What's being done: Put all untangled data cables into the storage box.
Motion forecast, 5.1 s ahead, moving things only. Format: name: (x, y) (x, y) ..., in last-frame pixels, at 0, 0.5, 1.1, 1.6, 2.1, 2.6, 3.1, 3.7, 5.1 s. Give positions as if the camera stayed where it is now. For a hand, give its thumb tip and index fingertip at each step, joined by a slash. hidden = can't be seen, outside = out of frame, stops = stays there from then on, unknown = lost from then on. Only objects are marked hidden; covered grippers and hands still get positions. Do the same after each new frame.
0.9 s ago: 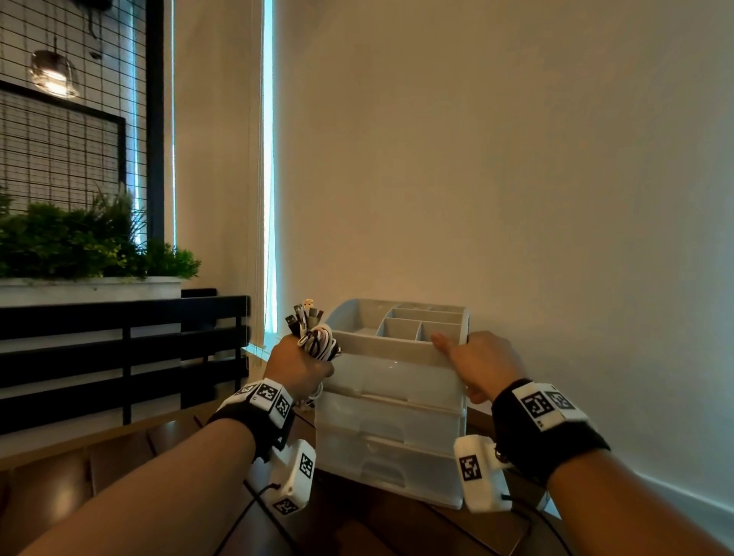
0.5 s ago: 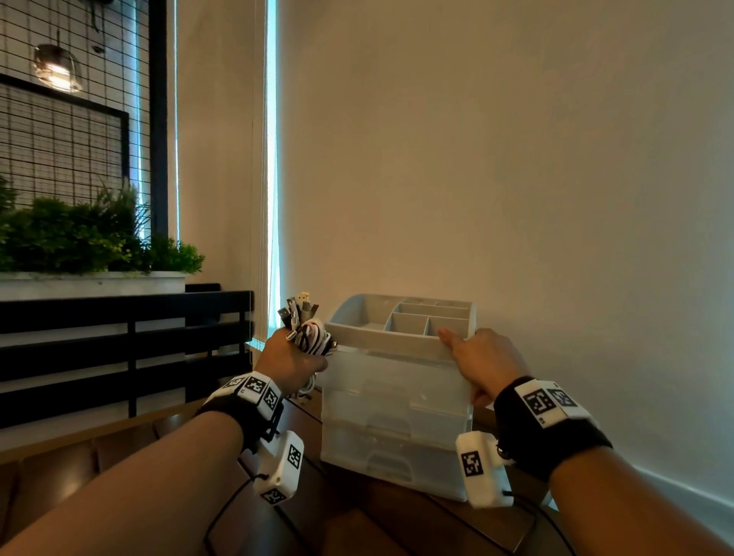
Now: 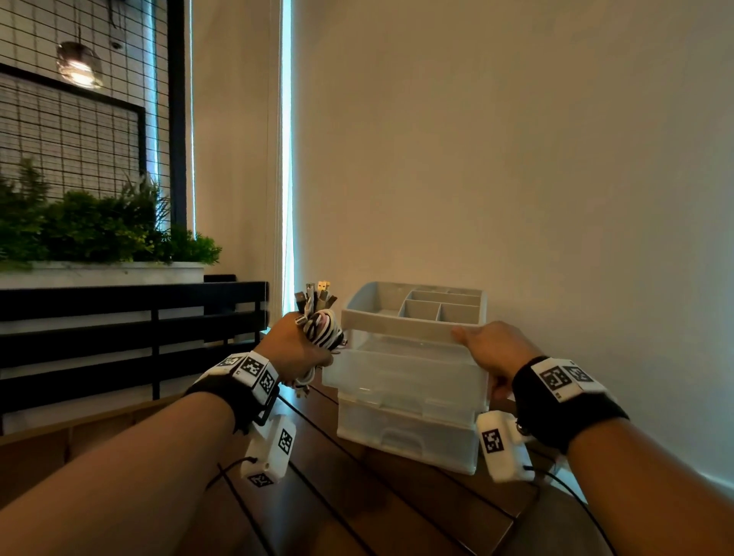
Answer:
bundle of black and white data cables: (320, 324) (315, 325) (410, 323) (418, 346) (417, 350) (410, 354) (413, 347) stops
translucent plastic drawer: (401, 374) (402, 377) (413, 379) (413, 379) (413, 379) (402, 385) (411, 371) (411, 365) (409, 356)
left hand: (328, 361)/(325, 349) (322, 362)/(323, 347) (386, 336)/(388, 329) (425, 362)/(426, 346) (419, 360)/(406, 337) (396, 377)/(400, 355) (394, 362)/(408, 344) (391, 350)/(397, 344) (355, 349)/(364, 308)
right hand: (451, 328)/(470, 352) (448, 344)/(476, 357) (449, 302)/(451, 305) (417, 354)/(438, 330) (417, 354)/(432, 323) (422, 358)/(434, 324) (425, 350)/(435, 329) (434, 348)/(436, 326) (446, 364)/(429, 310)

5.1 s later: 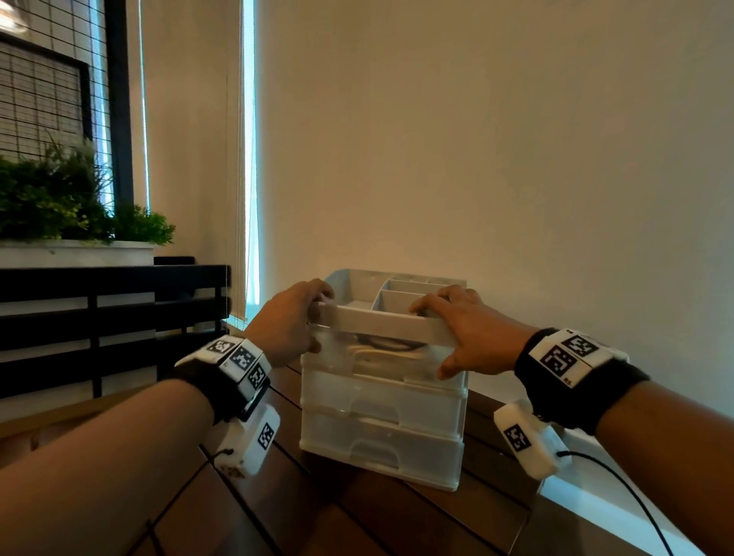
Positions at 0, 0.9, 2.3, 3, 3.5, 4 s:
white plastic storage box with drawers: (384, 377) (388, 377) (387, 376) (394, 382) (402, 377) (408, 369)
left hand: (319, 352)/(330, 302) (315, 313)/(303, 331) (311, 339)/(317, 328) (386, 304)/(362, 315) (406, 298)/(358, 306) (404, 304)/(397, 319)
right hand: (429, 373)/(409, 307) (439, 322)/(462, 338) (444, 363)/(458, 338) (429, 311)/(453, 297) (417, 309)/(473, 274) (417, 304)/(465, 272)

